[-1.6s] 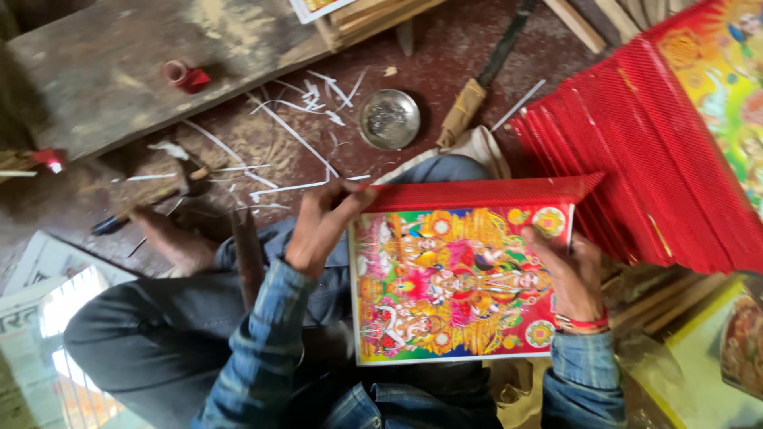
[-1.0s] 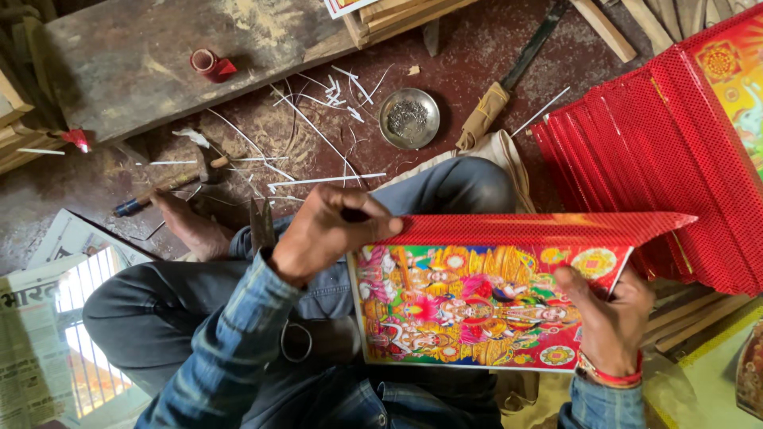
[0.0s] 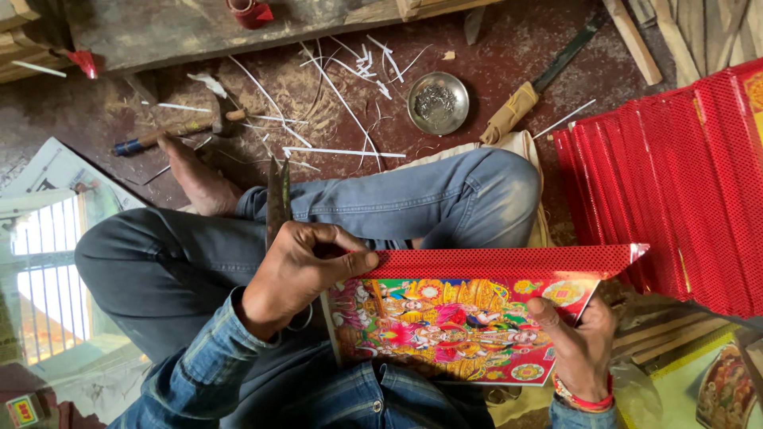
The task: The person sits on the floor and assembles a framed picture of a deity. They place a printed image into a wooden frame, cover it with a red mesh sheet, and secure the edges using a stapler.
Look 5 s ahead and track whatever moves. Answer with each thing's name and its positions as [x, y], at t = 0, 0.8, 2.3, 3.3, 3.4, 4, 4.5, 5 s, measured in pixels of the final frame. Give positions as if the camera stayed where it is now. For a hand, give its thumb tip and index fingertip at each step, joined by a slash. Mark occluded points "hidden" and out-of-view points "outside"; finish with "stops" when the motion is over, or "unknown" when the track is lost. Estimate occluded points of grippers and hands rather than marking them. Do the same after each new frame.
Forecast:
framed deity picture with red border strip: [455, 319] [445, 307] [435, 314] [431, 322] [432, 325] [437, 324] [442, 316] [441, 313]
left hand: [372, 261]/[371, 261] [369, 240]/[370, 239] [362, 251]/[361, 251] [356, 263]/[361, 250] [357, 260]/[362, 251] [351, 252]/[356, 251] [413, 294]/[421, 251] [445, 269]/[453, 252]
right hand: [534, 301]/[539, 285] [526, 280]/[528, 273] [460, 249]/[461, 248] [462, 256]/[457, 258] [460, 259]/[457, 262] [465, 257]/[459, 259] [470, 243]/[464, 246] [471, 242]/[461, 242]

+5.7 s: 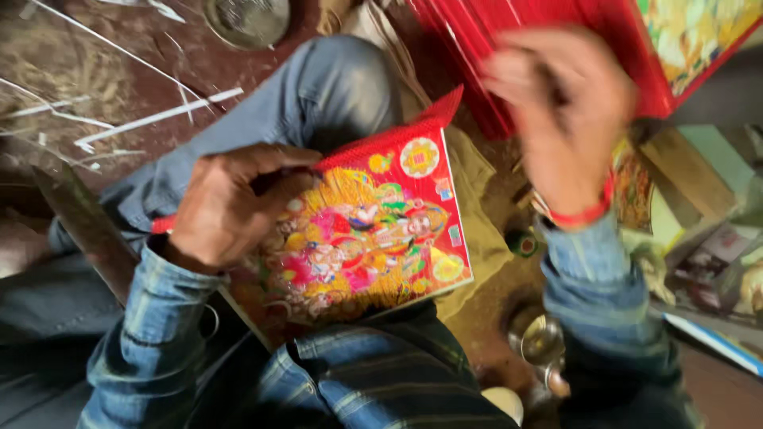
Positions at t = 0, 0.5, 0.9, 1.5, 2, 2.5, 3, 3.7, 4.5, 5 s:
framed deity picture with red border strip: [348, 232] [343, 234] [344, 167] [350, 159] [342, 155] [341, 155] [344, 154] [340, 157] [348, 153] [335, 147]
left hand: [304, 184]/[314, 161] [292, 176]/[296, 147] [231, 173]/[223, 155] [248, 185]/[229, 160] [247, 184]/[221, 144] [247, 184]/[222, 147] [221, 84]/[264, 69] [190, 42]/[233, 24] outside/[226, 1] [222, 190]/[214, 185]
right hand: [521, 75]/[520, 64] [431, 288]/[427, 273] [471, 96]/[473, 65] [449, 89]/[460, 45] [439, 89]/[453, 40] [438, 87]/[451, 39] [433, 86]/[448, 37] [430, 82]/[442, 35] [423, 82]/[440, 32] [423, 75]/[439, 27]

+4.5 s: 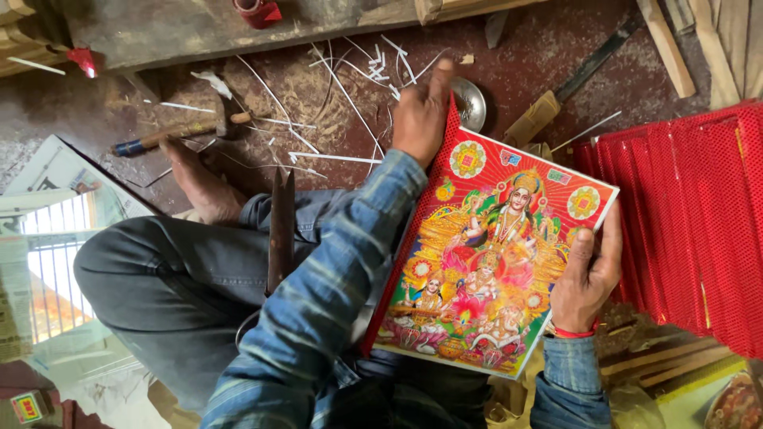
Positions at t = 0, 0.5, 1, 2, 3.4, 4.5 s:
framed deity picture with red border strip: [489, 253] [495, 250] [491, 260] [487, 261] [477, 268] [496, 313]
left hand: [447, 62]/[446, 108] [400, 243]/[394, 236] [419, 190]/[407, 189] [364, 334]/[360, 323] [340, 369]/[354, 349] [384, 174]/[408, 199]
right hand: [586, 231]/[613, 199] [590, 227]/[616, 197] [587, 231]/[616, 200] [586, 235]/[610, 206] [578, 240]/[597, 203] [611, 287]/[647, 238]

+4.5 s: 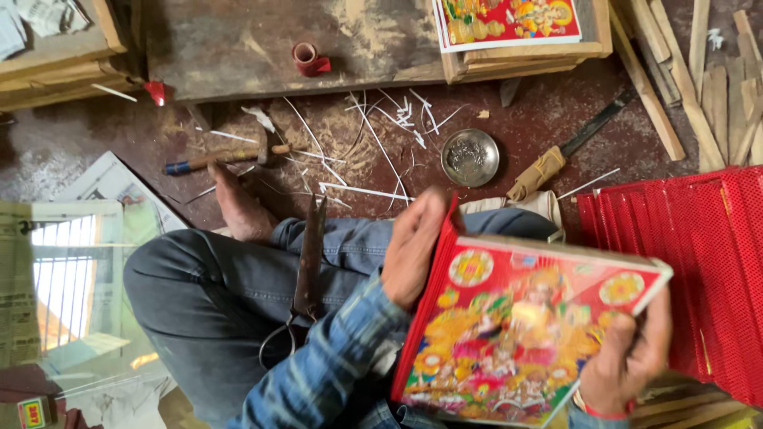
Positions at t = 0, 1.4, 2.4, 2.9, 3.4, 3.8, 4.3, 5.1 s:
framed deity picture with red border strip: [525, 334] [534, 374] [522, 363] [522, 362] [524, 362] [522, 360] stops
left hand: [436, 207]/[451, 230] [412, 309]/[402, 308] [388, 311]/[394, 290] [388, 305]/[396, 289] [412, 315]/[395, 286] [402, 280]/[399, 265] [385, 303]/[374, 296] [388, 303]/[384, 290]
right hand: [624, 316]/[652, 279] [628, 377]/[654, 332] [622, 369]/[663, 318] [622, 367]/[660, 322] [618, 368]/[653, 324] [618, 366]/[654, 323] [618, 370]/[658, 324] [614, 371]/[630, 330]

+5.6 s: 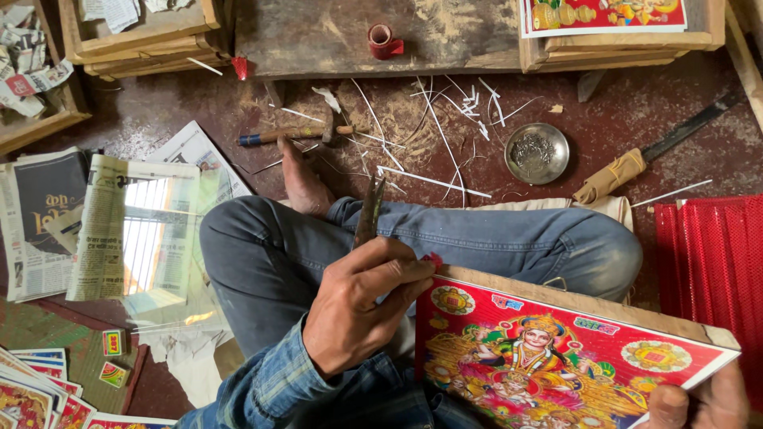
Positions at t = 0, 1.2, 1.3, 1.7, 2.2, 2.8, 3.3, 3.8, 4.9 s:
framed deity picture with red border strip: [560, 355] [551, 362] [554, 361] [561, 363] [558, 354] [540, 339] [545, 323] [549, 308] [695, 325]
left hand: [427, 285]/[432, 267] [427, 304]/[446, 270] [427, 304]/[446, 270] [427, 314]/[432, 293] [469, 244]/[482, 243] [467, 214]/[486, 226] [507, 203]/[526, 216] [523, 196]/[521, 189] [480, 362]/[502, 311]
right hand: [671, 390]/[686, 342] [672, 393]/[688, 347] [672, 392]/[692, 346] [678, 394]/[693, 344] [678, 355]/[709, 311] [652, 322]/[671, 282] [659, 315]/[678, 284] [670, 317]/[693, 288] [714, 367]/[699, 314]

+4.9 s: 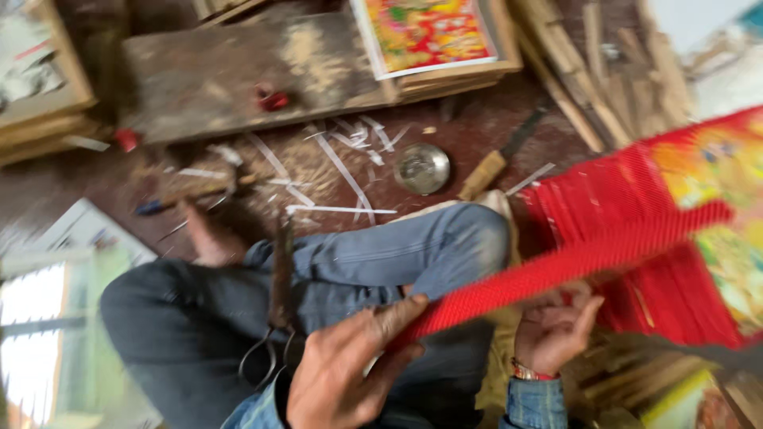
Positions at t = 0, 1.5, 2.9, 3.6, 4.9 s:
framed deity picture with red border strip: [548, 272] [555, 307] [554, 308] [566, 318] [529, 316]
left hand: [409, 356]/[412, 303] [485, 376]/[502, 323] [404, 335]/[419, 286] [450, 340]/[452, 291] [743, 343]/[702, 315]
right hand: [602, 309]/[582, 270] [563, 319]/[544, 297] [516, 326]/[549, 294] [516, 327]/[543, 297] [726, 345]/[646, 311]

